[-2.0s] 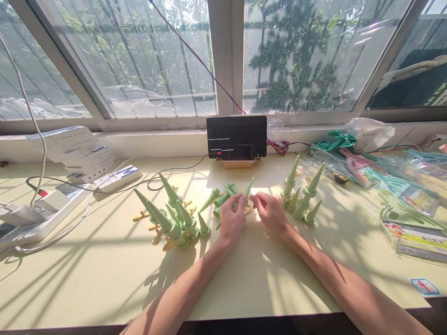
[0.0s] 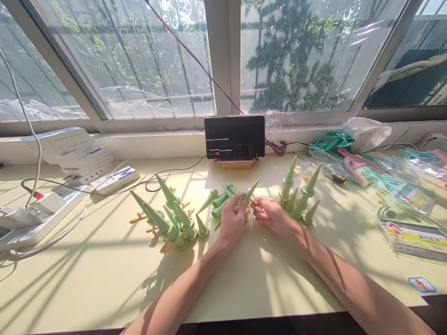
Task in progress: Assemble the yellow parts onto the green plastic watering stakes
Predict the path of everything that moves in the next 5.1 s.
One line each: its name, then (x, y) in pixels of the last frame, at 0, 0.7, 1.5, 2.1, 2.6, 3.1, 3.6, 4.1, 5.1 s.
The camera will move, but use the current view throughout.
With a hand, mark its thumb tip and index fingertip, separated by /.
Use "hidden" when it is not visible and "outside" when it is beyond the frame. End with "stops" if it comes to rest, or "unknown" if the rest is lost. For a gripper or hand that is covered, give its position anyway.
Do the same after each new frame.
left hand: (249, 200)/(248, 196) (246, 199)/(245, 194) (245, 198)/(246, 198) (246, 198)/(246, 197) (247, 199)/(247, 195) (247, 200)/(247, 194) (244, 196)/(249, 199) (245, 197)/(249, 204) (249, 199)/(252, 208)

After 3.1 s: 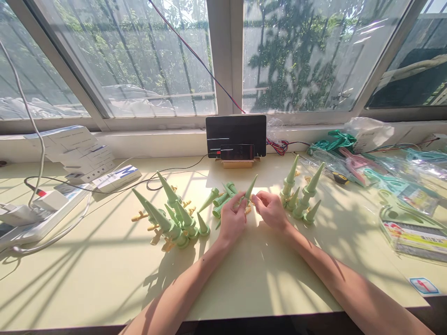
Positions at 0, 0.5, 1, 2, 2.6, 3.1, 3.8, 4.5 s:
green plastic watering stake: (249, 190) (247, 190) (248, 190) (253, 191) (254, 191) (249, 188) (244, 204) (247, 203)
small yellow plastic valve: (251, 198) (247, 199) (248, 198) (251, 200) (251, 200) (251, 194) (260, 189) (258, 190)
left hand: (249, 199)/(248, 194) (245, 195)/(250, 198) (246, 196)/(250, 203) (250, 199)/(253, 207) (250, 197)/(254, 206) (244, 193)/(247, 202) (247, 203)/(245, 205) (260, 212)/(258, 219)
right hand: (252, 196)/(258, 208) (247, 200)/(252, 207) (247, 201)/(252, 202) (252, 203)/(254, 206) (252, 203)/(254, 206) (251, 197)/(253, 198) (258, 189)/(257, 194) (259, 191)/(255, 191)

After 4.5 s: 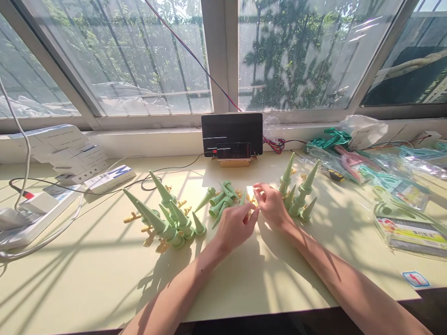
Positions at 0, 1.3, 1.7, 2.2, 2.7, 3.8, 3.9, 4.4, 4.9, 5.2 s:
small yellow plastic valve: (254, 189) hidden hidden hidden (247, 188) (239, 195) (239, 195) (240, 195) (253, 187) (253, 187)
left hand: (256, 211)/(254, 219) (266, 239)/(258, 248) (266, 240)/(258, 247) (266, 240)/(259, 248) (250, 202)/(242, 221) (236, 192)/(239, 197) (236, 192)/(239, 197) (239, 193)/(240, 200) (240, 202)/(241, 205) (242, 205)/(240, 208)
right hand: (255, 191)/(252, 190) (250, 196)/(248, 199) (249, 197)/(248, 199) (249, 197)/(247, 199) (251, 191)/(248, 192) (241, 202)/(239, 198) (240, 202)/(239, 198) (244, 197)/(242, 201) (253, 189)/(252, 192) (254, 189)/(253, 191)

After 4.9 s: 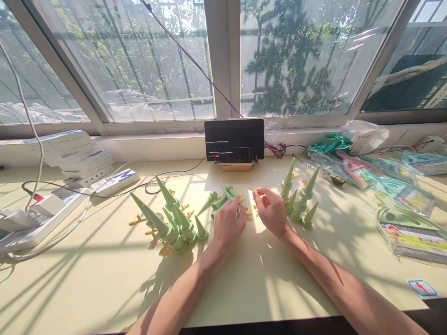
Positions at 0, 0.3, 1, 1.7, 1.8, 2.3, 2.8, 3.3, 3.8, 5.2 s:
green plastic watering stake: (241, 208) (241, 208) (242, 204) (233, 190) (233, 190) (232, 189) (235, 190) (238, 190) stops
small yellow plastic valve: (255, 191) (255, 191) (254, 191) (251, 192) (249, 192) (247, 196) stops
left hand: (242, 206)/(243, 209) (244, 209)/(242, 212) (245, 205)/(244, 204) (236, 194)/(237, 199) (235, 194)/(236, 198) (234, 193)/(234, 197) (236, 194)/(236, 195) (240, 195)/(238, 196) (245, 197)/(242, 197) (247, 197)/(245, 198)
right hand: (255, 193)/(254, 196) (256, 193)/(255, 195) (258, 191)/(254, 197) (253, 196)/(252, 196) (252, 196)/(251, 197) (250, 199)/(249, 199) (249, 200)/(246, 199) (248, 200)/(246, 200) (248, 198)/(246, 198) (250, 194)/(249, 203)

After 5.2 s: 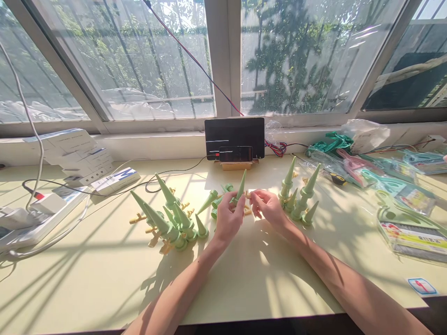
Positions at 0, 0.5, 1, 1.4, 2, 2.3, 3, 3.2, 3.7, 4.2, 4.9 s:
right hand: (250, 193)/(250, 201) (250, 193)/(250, 200) (251, 191)/(251, 203) (253, 190)/(258, 208) (252, 192)/(250, 196) (250, 193)/(251, 199) (249, 194)/(252, 204) (247, 197)/(248, 199) (248, 195)/(253, 208) (248, 196)/(249, 204) (248, 195)/(255, 212)

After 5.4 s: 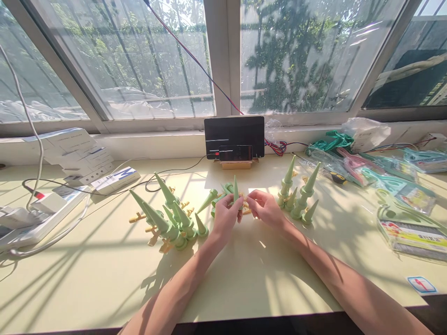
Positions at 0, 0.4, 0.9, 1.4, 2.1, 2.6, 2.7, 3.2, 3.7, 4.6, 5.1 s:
green plastic watering stake: (236, 192) (238, 192) (239, 192) (238, 192) (241, 193) (238, 192) (238, 192) (240, 192) (241, 194) (244, 198) (246, 200)
right hand: (246, 198)/(248, 205) (247, 196)/(253, 209) (248, 193)/(255, 209) (247, 197)/(254, 211) (248, 194)/(261, 208) (247, 197)/(251, 211) (247, 198)/(250, 212) (247, 196)/(255, 211) (248, 194)/(259, 208) stops

